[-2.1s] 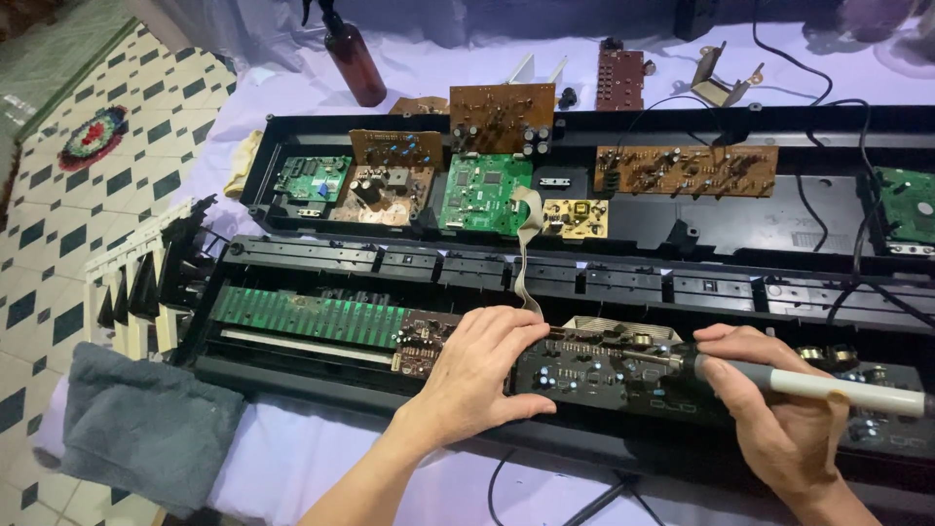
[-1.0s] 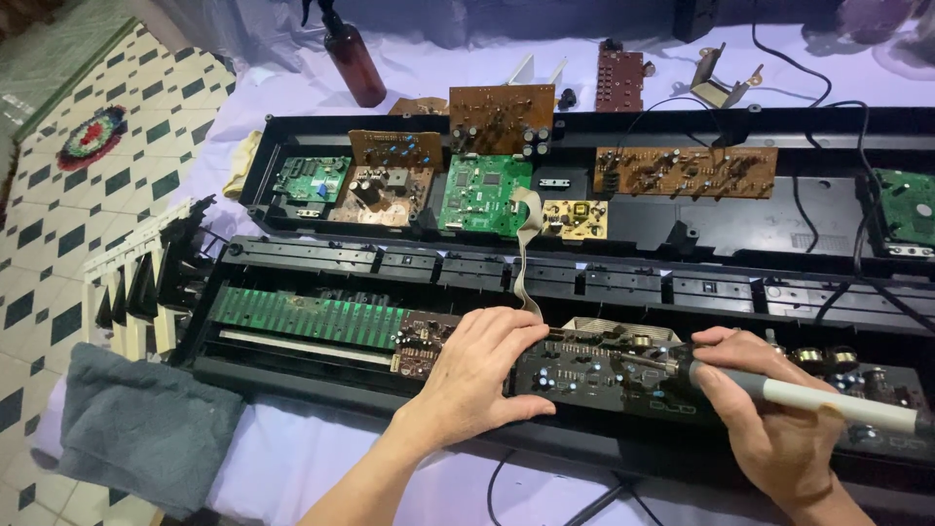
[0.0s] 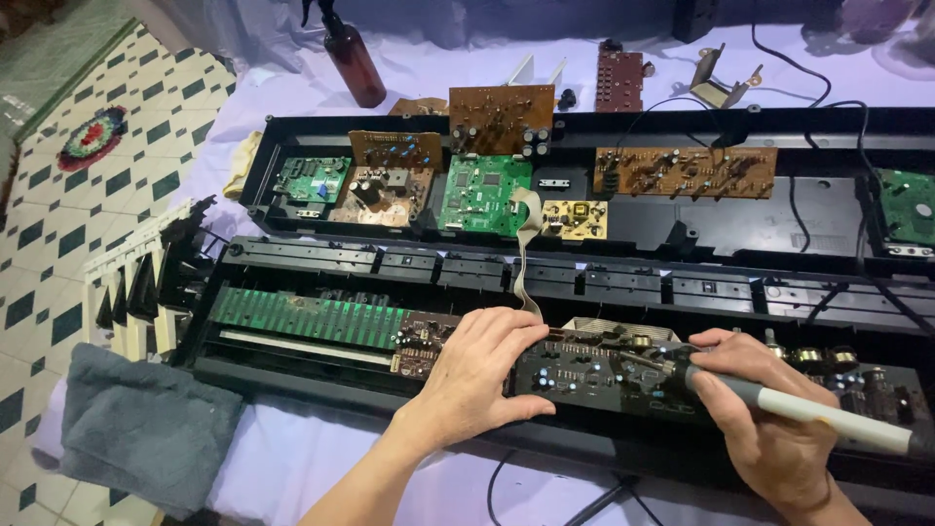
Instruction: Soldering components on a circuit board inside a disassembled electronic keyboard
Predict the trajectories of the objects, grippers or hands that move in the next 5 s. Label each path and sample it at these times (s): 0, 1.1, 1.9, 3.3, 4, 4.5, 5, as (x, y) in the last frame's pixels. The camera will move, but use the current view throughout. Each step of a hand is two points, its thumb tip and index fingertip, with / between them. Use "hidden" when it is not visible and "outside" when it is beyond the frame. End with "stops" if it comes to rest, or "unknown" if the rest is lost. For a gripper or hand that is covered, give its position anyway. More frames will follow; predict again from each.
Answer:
white soldering iron with gray grip: (757, 396) (759, 393) (773, 394) (757, 416) (754, 423) (752, 424) (760, 413)
right hand: (699, 372)/(698, 367) (701, 372)/(699, 366) (720, 367)/(711, 368) (697, 386)/(700, 379) (694, 391)/(694, 388) (692, 391)/(692, 382) (700, 387)/(700, 378)

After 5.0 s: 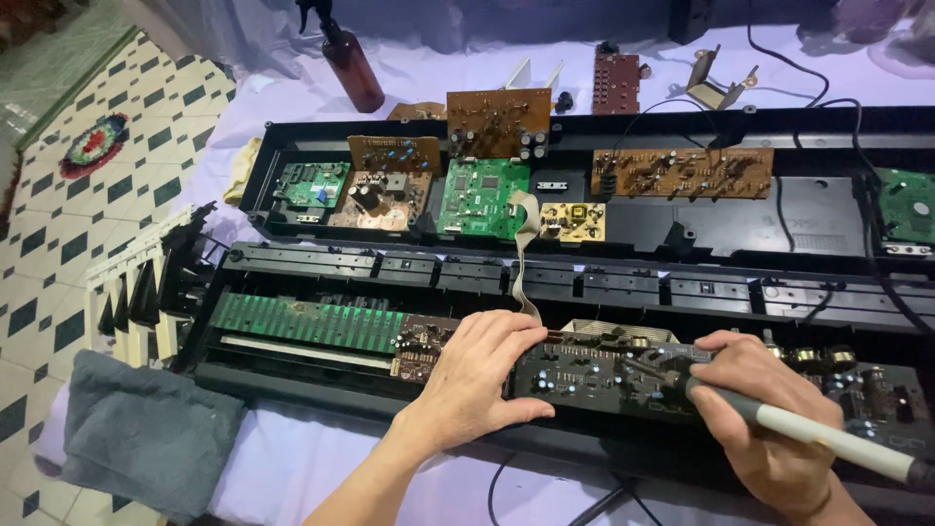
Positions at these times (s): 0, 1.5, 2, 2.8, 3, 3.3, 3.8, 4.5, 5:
white soldering iron with gray grip: (758, 413) (761, 415) (761, 415) (739, 448) (748, 438) (759, 426) (734, 451) stops
right hand: (699, 388)/(699, 378) (703, 388)/(702, 382) (702, 387)/(702, 382) (677, 405)/(684, 399) (686, 402)/(690, 395) (700, 394)/(703, 385) (677, 408)/(682, 405) stops

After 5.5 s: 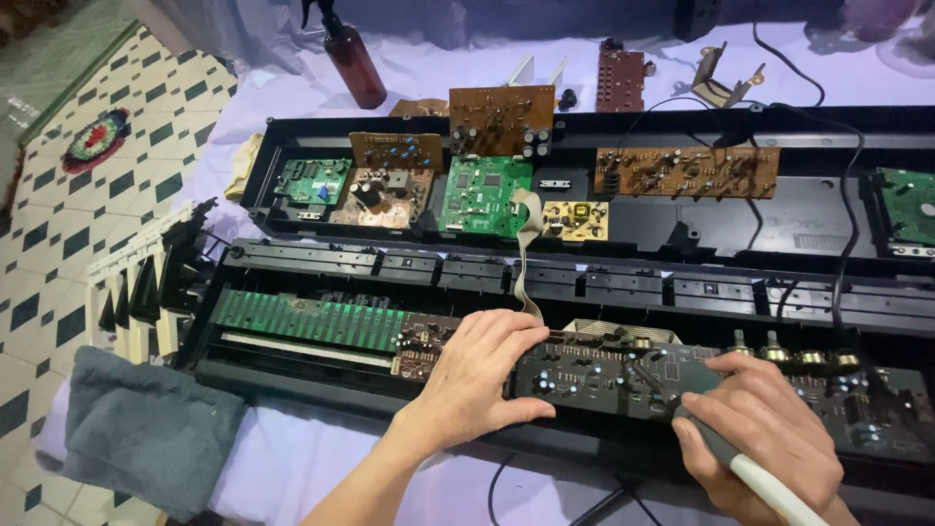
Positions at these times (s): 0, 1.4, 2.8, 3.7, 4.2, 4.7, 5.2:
white soldering iron with gray grip: (735, 460) (756, 436) (723, 415) (716, 396) (710, 385) stops
right hand: (677, 413)/(680, 406) (694, 398)/(697, 394) (673, 401)/(666, 375) (667, 389)/(654, 370) (660, 378)/(646, 358) (661, 380)/(645, 356) (667, 374)/(651, 357)

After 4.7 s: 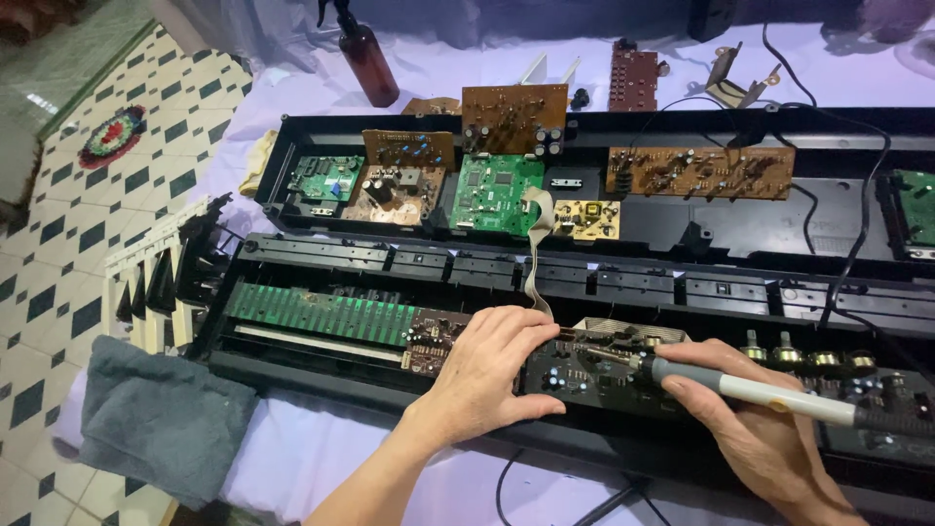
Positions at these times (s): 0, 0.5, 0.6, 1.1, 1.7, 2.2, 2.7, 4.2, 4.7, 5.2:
right hand: (671, 381)/(655, 357) (677, 375)/(661, 358) (676, 374)/(660, 357) (682, 373)/(666, 357) (682, 373)/(666, 357) (685, 373)/(671, 360) (688, 372)/(674, 358) (682, 377)/(668, 363) (685, 376)/(671, 362) (686, 370)/(674, 359)

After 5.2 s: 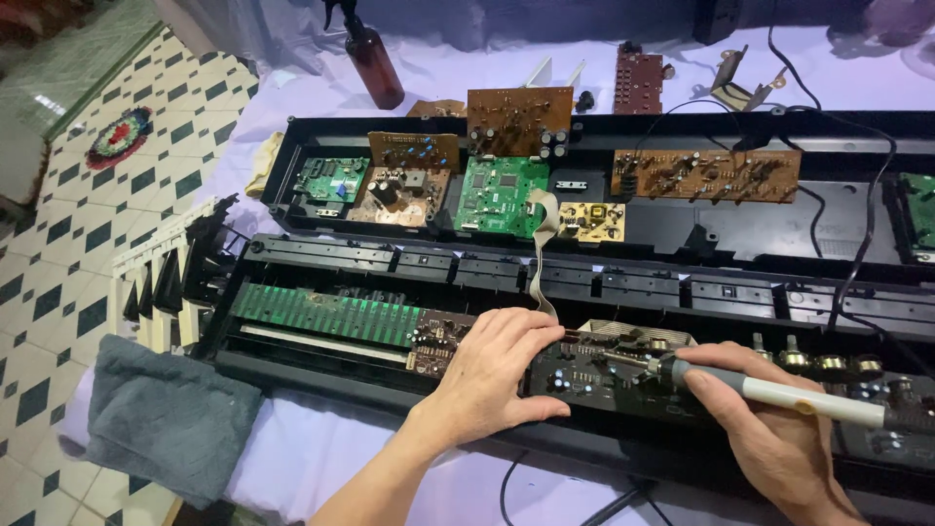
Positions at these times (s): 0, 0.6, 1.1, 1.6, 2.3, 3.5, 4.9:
white soldering iron with gray grip: (742, 386) (746, 386) (747, 389) (756, 393) (766, 406) (769, 405) (774, 400)
right hand: (691, 372)/(680, 361) (695, 373)/(682, 363) (695, 373)/(682, 366) (708, 376)/(691, 367) (712, 388)/(700, 374) (716, 385)/(700, 374) (721, 378)/(708, 371)

